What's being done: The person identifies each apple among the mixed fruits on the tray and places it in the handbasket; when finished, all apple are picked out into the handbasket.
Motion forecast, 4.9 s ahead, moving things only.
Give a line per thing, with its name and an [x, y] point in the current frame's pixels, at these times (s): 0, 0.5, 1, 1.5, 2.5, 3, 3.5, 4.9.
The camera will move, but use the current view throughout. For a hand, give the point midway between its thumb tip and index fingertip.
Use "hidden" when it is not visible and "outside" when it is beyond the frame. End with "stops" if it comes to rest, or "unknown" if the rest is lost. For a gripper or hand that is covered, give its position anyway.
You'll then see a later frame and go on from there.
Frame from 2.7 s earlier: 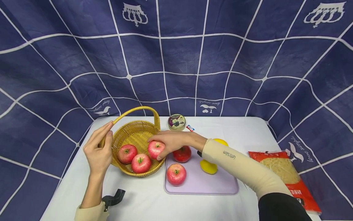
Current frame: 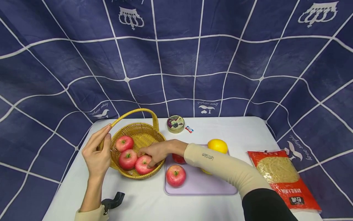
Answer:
dark red apple: [179, 158] [179, 158] [179, 158] [179, 158] [180, 153] [180, 153] [179, 153] [177, 151]
right hand: [140, 165] [139, 166] [140, 164] [152, 153] [177, 154] [176, 156] [176, 157] [173, 154]

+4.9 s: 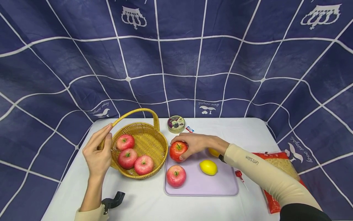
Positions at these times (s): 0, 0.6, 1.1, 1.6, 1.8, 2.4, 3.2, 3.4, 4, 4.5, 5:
dark red apple: [178, 151] [172, 147] [167, 147] [163, 146] [161, 146] [157, 149] [155, 149] [154, 149] [152, 157] stops
right hand: [174, 154] [167, 151] [161, 150] [157, 148] [155, 148] [151, 152] [149, 152] [149, 153] [147, 162] stops

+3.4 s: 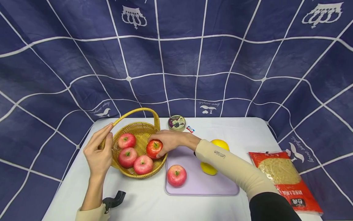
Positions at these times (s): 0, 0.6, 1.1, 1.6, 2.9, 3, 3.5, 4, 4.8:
dark red apple: [154, 149] [153, 156] [153, 156] [152, 157] [150, 160] stops
right hand: [149, 153] [148, 161] [148, 161] [148, 160] [144, 163] [144, 164] stops

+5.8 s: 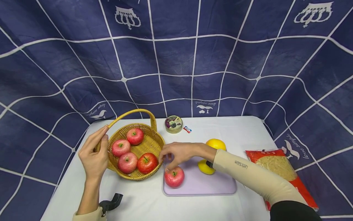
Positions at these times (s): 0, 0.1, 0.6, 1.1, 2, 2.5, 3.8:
pink apple: [174, 177] [174, 177] [173, 177] [173, 177] [168, 167] [162, 157] [146, 143]
right hand: [161, 170] [163, 174] [168, 184] [167, 184] [162, 173] [156, 162] [139, 144]

